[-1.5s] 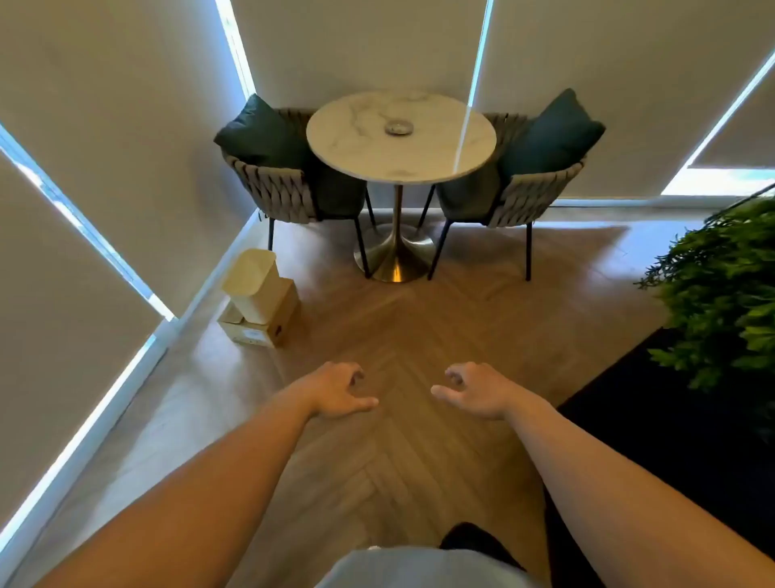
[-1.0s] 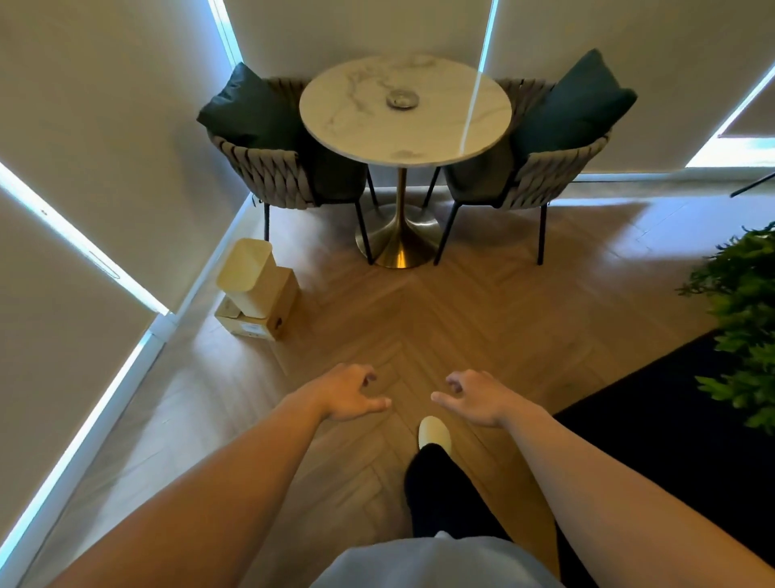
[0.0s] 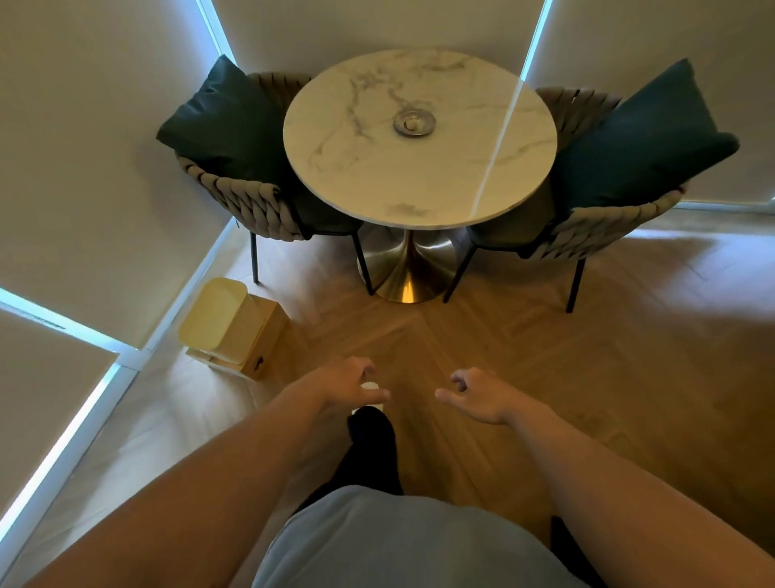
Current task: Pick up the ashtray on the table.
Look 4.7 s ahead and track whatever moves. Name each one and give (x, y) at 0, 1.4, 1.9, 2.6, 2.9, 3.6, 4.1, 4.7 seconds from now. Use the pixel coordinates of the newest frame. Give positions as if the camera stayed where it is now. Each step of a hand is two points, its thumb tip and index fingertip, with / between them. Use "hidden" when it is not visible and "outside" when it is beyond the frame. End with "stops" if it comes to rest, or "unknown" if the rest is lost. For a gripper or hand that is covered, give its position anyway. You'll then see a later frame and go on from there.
round metal ashtray: (414, 122) (414, 122) (414, 122) (414, 121) (414, 121) (409, 122) (393, 138) (389, 156)
left hand: (390, 394)/(373, 369) (402, 160)/(390, 165) (402, 128)/(388, 124) (410, 137)/(396, 117) (411, 135)/(397, 117) (407, 136)/(393, 120) (388, 154)/(379, 134) (384, 176)/(373, 151)
right hand: (436, 389)/(450, 374) (425, 164)/(438, 174) (430, 123)/(440, 129) (423, 137)/(431, 113) (421, 136)/(429, 113) (417, 138)/(424, 115) (398, 157)/(410, 133) (396, 176)/(407, 145)

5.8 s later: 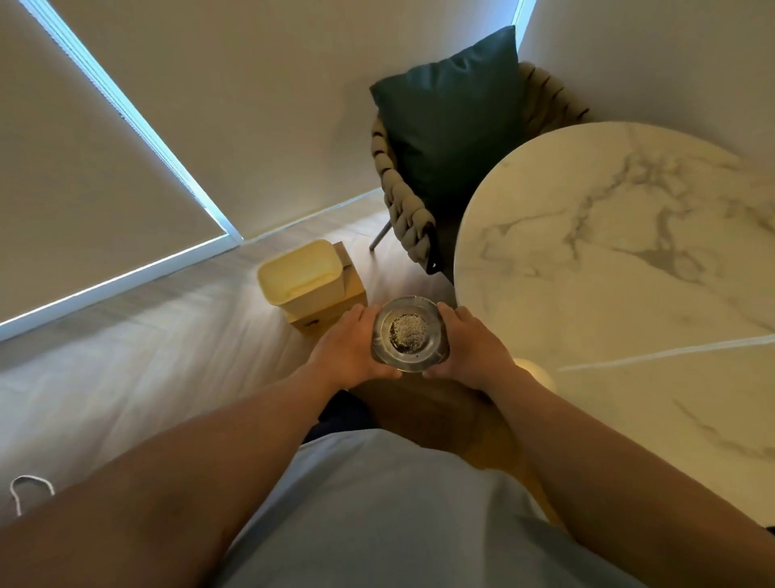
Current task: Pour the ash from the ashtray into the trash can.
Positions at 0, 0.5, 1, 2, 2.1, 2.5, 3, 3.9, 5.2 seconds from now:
round metal ashtray: (409, 333) (325, 270) (255, 242) (291, 263) (293, 263) (298, 266) (294, 263) (291, 258) (296, 263)
left hand: (403, 374)/(386, 311) (327, 307)/(306, 255) (261, 273)/(238, 237) (297, 285)/(275, 264) (299, 283)/(278, 263) (304, 287)/(283, 265) (298, 283)/(277, 259) (296, 289)/(263, 261) (297, 290)/(264, 260)
right hand: (420, 374)/(440, 300) (344, 306)/(350, 246) (278, 276)/(279, 220) (307, 283)/(303, 246) (308, 282)/(304, 246) (312, 283)/(307, 249) (312, 255)/(312, 256) (308, 258)/(306, 257) (318, 266)/(314, 260)

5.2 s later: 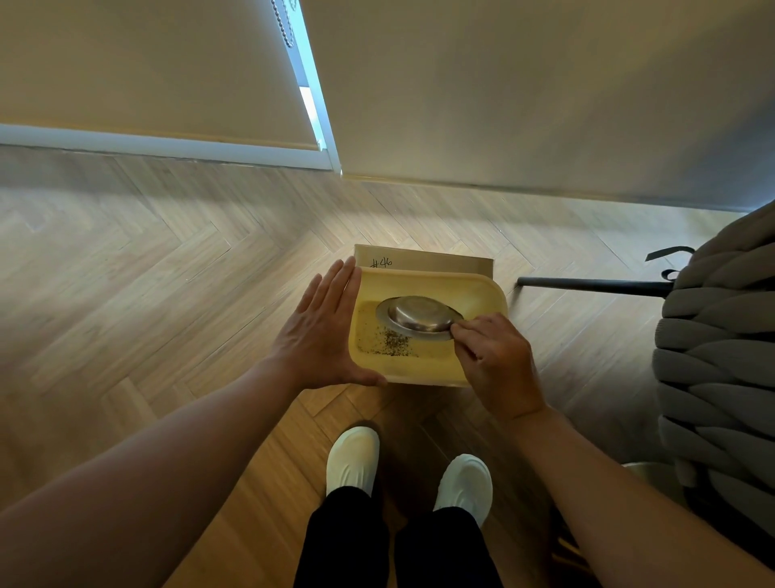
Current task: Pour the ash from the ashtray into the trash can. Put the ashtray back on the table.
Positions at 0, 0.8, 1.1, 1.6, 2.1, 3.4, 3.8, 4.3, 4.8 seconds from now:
round metal ashtray: (419, 316) (428, 311) (421, 312) (418, 324) (420, 328) (431, 341) (477, 410) hidden hidden
left hand: (390, 381)/(357, 266) (404, 368)/(379, 271) (409, 368)/(386, 271) (412, 373)/(385, 279) (416, 377)/(388, 281) (427, 418)/(392, 282) outside/(398, 302) unknown
right hand: (459, 342)/(458, 325) (460, 330)/(460, 322) (456, 332)/(457, 323) (452, 342)/(460, 306) (434, 377)/(447, 303) (445, 407)/(473, 294) (507, 548)/(547, 349) unknown

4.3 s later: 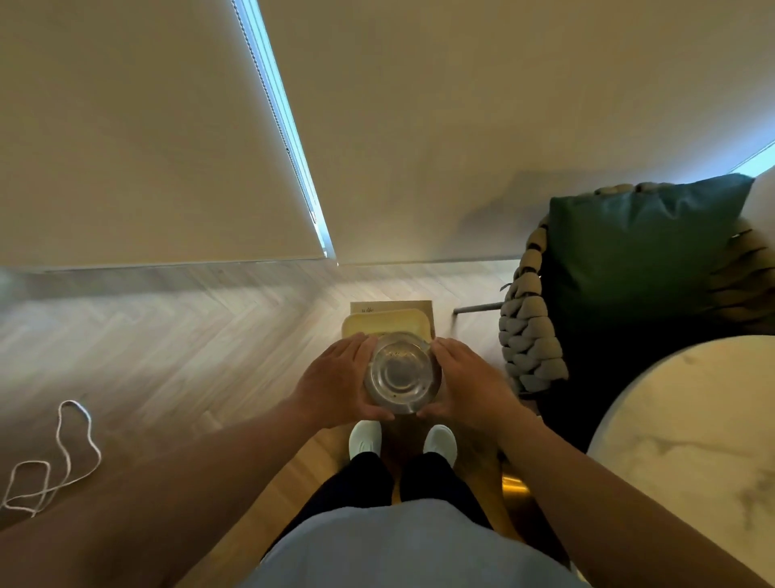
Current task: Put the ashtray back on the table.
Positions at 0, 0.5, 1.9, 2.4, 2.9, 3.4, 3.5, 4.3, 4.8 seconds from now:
round metal ashtray: (402, 372) (401, 394) outside outside outside outside outside outside outside
left hand: (399, 416)/(378, 338) (394, 443)/(381, 356) outside outside outside outside outside outside outside
right hand: (414, 417)/(424, 349) (408, 443)/(427, 373) outside outside outside outside outside outside outside

